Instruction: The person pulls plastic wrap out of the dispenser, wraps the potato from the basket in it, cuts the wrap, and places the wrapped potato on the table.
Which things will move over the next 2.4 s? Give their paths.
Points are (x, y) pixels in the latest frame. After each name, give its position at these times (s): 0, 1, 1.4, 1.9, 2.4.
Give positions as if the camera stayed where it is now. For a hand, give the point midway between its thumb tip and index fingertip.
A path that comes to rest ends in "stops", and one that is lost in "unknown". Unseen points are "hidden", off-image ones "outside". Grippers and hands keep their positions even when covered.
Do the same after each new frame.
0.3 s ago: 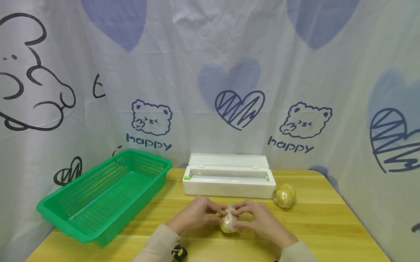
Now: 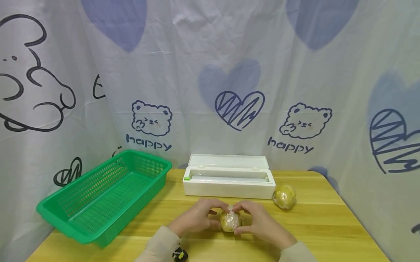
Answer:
plastic-wrapped yellow potato: (229, 221) (235, 216) stops
left hand: (223, 215) (228, 199) (230, 204) (225, 201) (230, 204)
right hand: (229, 217) (238, 198) (237, 199) (229, 204) (228, 206)

